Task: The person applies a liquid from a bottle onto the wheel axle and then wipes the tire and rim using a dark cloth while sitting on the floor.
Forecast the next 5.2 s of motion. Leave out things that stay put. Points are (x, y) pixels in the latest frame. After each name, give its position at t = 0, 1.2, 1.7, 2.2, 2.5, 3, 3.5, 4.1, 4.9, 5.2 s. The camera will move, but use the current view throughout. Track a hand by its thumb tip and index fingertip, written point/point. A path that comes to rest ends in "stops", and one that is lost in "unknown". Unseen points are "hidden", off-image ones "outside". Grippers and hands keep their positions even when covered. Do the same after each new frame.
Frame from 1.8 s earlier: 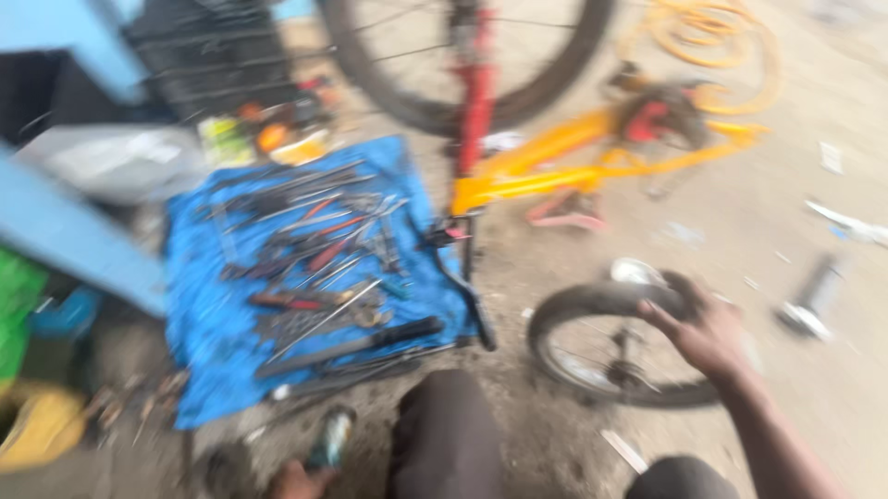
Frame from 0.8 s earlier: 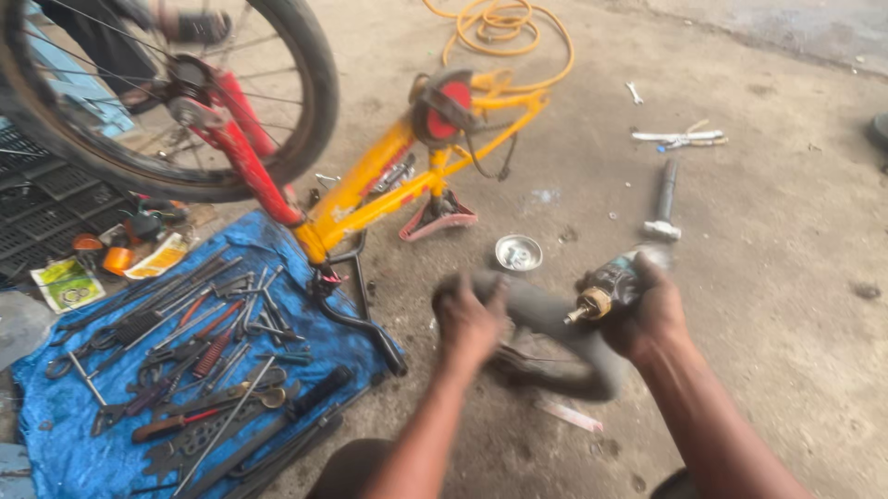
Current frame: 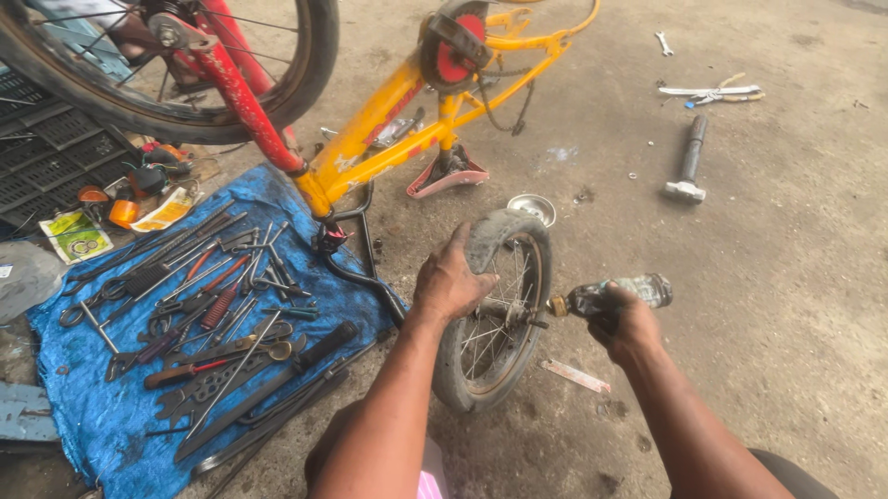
small detached bicycle wheel: (493, 312) (490, 310) (490, 311) (489, 310) (490, 311) (493, 314) (493, 311) (490, 310) (526, 305) (522, 302)
oil bottle with nozzle: (613, 297) (610, 290) (614, 289) (614, 288) (617, 287) (635, 293) (618, 286) (625, 286) (753, 268) (703, 289)
left hand: (496, 280)/(460, 219) (495, 277)/(460, 218) (494, 278)/(461, 219) (494, 278)/(462, 217) (496, 278)/(463, 218) (500, 278)/(467, 219) (499, 281)/(467, 218) (497, 277)/(467, 215) (570, 280)/(567, 237) (574, 266)/(559, 218)
right hand: (609, 289)/(602, 295) (605, 285)/(602, 291) (608, 283)/(608, 290) (608, 282)/(607, 287) (609, 282)/(609, 288) (630, 284)/(631, 292) (610, 281)/(609, 287) (618, 280)/(618, 286) (768, 263)/(751, 254) (704, 277)/(697, 276)

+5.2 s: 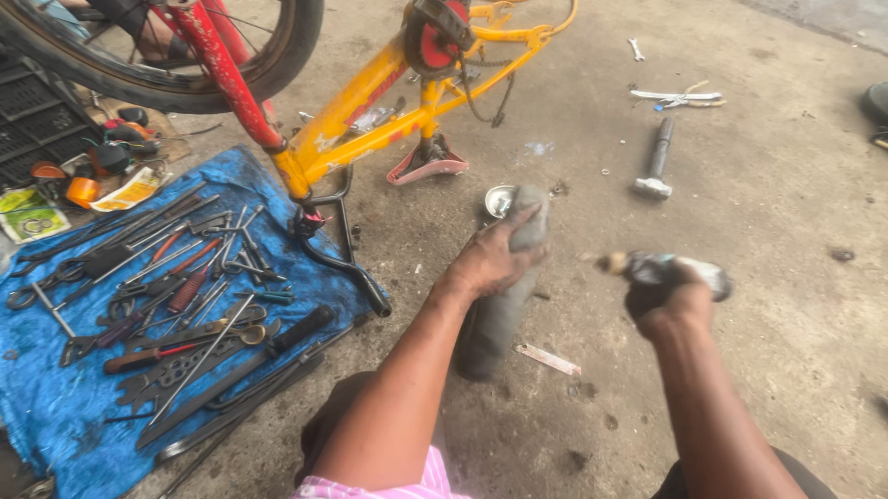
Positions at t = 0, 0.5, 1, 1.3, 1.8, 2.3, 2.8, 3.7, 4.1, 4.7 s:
small detached bicycle wheel: (502, 284) (512, 289) (507, 289) (507, 288) (501, 281) (476, 289) (478, 294) (448, 304) (502, 230) (419, 233)
oil bottle with nozzle: (670, 273) (625, 280) (622, 272) (625, 270) (621, 284) (620, 282) (600, 279) (570, 273) (554, 241) (527, 188)
left hand: (553, 249)/(539, 203) (566, 304)/(574, 233) (564, 302)/(570, 231) (562, 301)/(568, 231) (549, 281)/(554, 222) (475, 254)/(451, 196) (464, 253)/(439, 204) (405, 260)/(383, 249) (365, 154)/(359, 149) (420, 243)/(408, 219)
right hand: (671, 261)/(664, 261) (612, 274)/(605, 276) (607, 270)/(607, 277) (611, 264)/(610, 273) (618, 277)/(616, 281) (619, 273)/(610, 273) (595, 274)/(595, 282) (564, 268)/(560, 274) (521, 110)/(516, 103) (524, 179)/(517, 182)

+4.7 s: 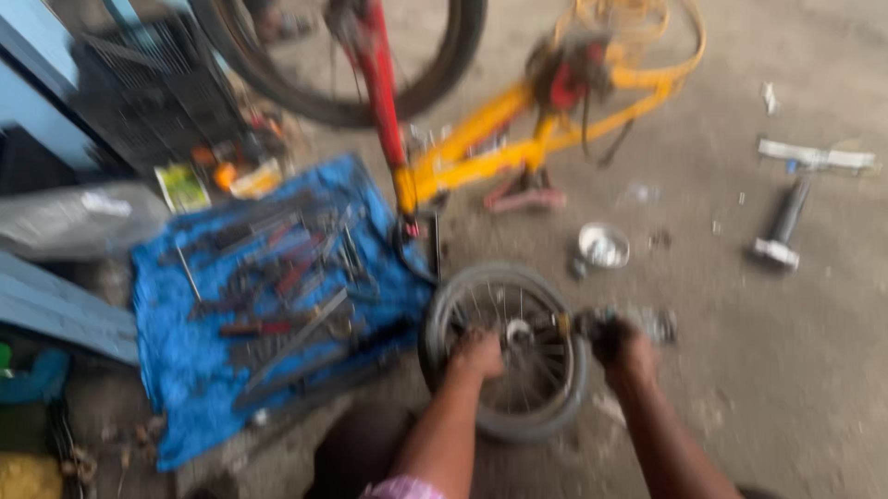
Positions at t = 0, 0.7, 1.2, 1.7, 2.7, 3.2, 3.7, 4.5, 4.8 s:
small detached bicycle wheel: (505, 351) (498, 449) (495, 448) (492, 449) (490, 457) (493, 455) (500, 456) stops
oil bottle with nozzle: (622, 327) (600, 409) (598, 408) (606, 417) (613, 421) (615, 423) (622, 425) (610, 417) (610, 416)
left hand: (505, 362)/(497, 334) (489, 449)/(494, 421) (483, 442)/(496, 416) (480, 444)/(491, 415) (468, 444)/(468, 445) (463, 444)/(480, 404) (435, 423)/(412, 415) (441, 419)/(433, 422) (441, 420)/(433, 422)
right hand: (619, 318)/(610, 319) (593, 401)/(593, 406) (590, 403)/(588, 407) (600, 412)/(603, 417) (610, 413)/(605, 416) (613, 411)/(608, 417) (618, 416)/(613, 417) (602, 409)/(600, 413) (604, 407)/(603, 412)

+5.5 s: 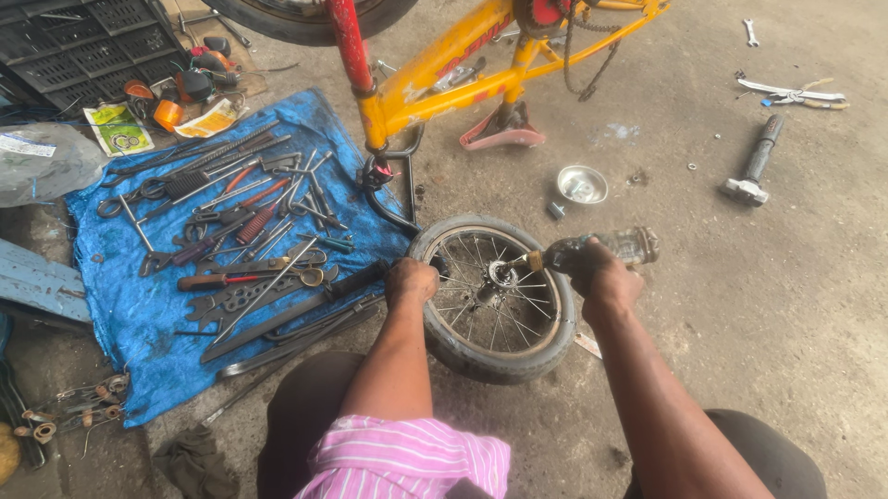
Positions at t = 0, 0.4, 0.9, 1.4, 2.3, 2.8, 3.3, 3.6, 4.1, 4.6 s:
small detached bicycle wheel: (491, 298) (490, 298) (492, 296) (490, 296) (551, 264) (562, 259) (559, 258) stops
oil bottle with nozzle: (598, 252) (594, 248) (598, 246) (606, 249) (713, 263) (702, 275) (700, 266) (717, 271) (713, 266) (695, 255)
left hand: (423, 273)/(414, 275) (421, 274)/(413, 276) (420, 276)/(412, 277) (421, 277)/(413, 277) (550, 216)/(518, 178) (562, 218)/(535, 174) (560, 217)/(532, 174) stops
right hand: (591, 243)/(590, 249) (588, 241)/(587, 246) (590, 240)/(587, 245) (601, 239)/(597, 242) (723, 246)/(710, 250) (700, 266)/(702, 276) (694, 257)/(698, 267) (711, 260)/(715, 270) (706, 255)/(711, 265) (688, 244)/(698, 255)

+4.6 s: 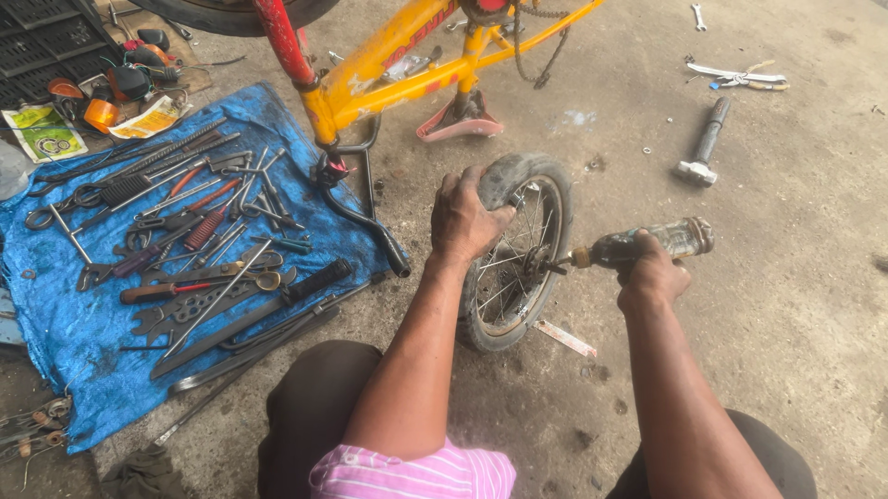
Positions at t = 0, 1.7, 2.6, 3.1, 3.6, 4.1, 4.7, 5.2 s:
small detached bicycle wheel: (513, 254) (469, 226) (422, 289) (450, 235) (466, 229) (474, 219) (504, 217) (484, 224)
oil bottle with nozzle: (648, 244) (646, 316) (643, 321) stops
dark cloth rag: hidden hidden (50, 495) (157, 153) (604, 179) (517, 189) (524, 299) (548, 256)
left hand: (511, 212)/(483, 168) (471, 197)/(475, 131) (203, 397)/(193, 398) (301, 215)/(306, 198) (487, 202)/(460, 145) (484, 178)/(459, 131) (525, 188)/(506, 138) (494, 183)/(469, 138)
right hand: (641, 233)/(651, 243) (694, 258)/(666, 260) (349, 142)/(336, 169) (498, 139)/(478, 125) (617, 166)/(608, 163) (495, 249)/(483, 247) (507, 295)/(493, 297) (523, 269)/(526, 267)

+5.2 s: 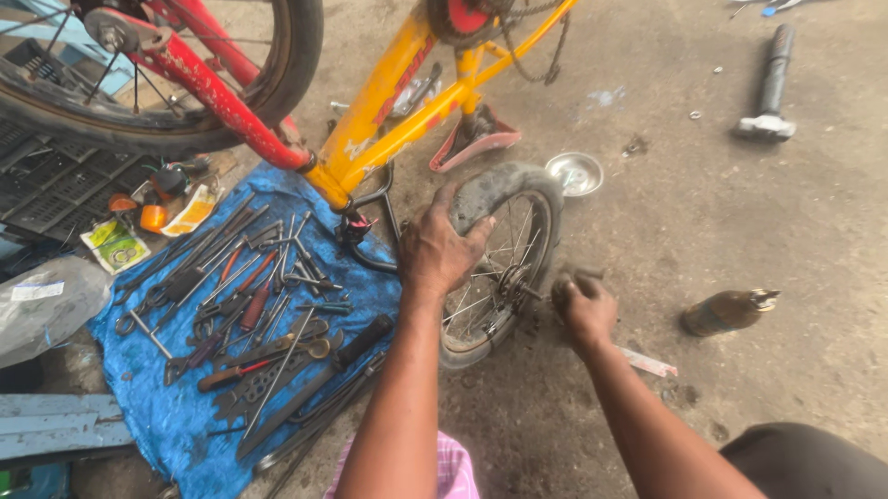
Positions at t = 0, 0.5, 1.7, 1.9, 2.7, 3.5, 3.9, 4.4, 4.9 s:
small detached bicycle wheel: (491, 266) (487, 257) (466, 270) (458, 274) (456, 278) (466, 282) (465, 283) (462, 279) (477, 289)
dark cloth rag: (569, 290) (503, 325) (510, 316) (507, 320) (492, 307) (550, 352) (549, 319) (517, 303) (591, 357)
left hand: (492, 222)/(456, 178) (489, 220)/(453, 182) (442, 228)/(404, 197) (431, 229)/(396, 199) (428, 232)/(392, 206) (445, 231)/(402, 201) (446, 232)/(403, 203) (438, 230)/(396, 197) (452, 218)/(406, 183)
right hand: (565, 283)/(570, 278) (498, 330)/(497, 319) (516, 306)/(509, 296) (529, 305)/(517, 296) (494, 288)/(493, 289) (548, 316)/(543, 314) (591, 293)/(570, 288) (525, 287)/(520, 270) (615, 344)/(611, 330)

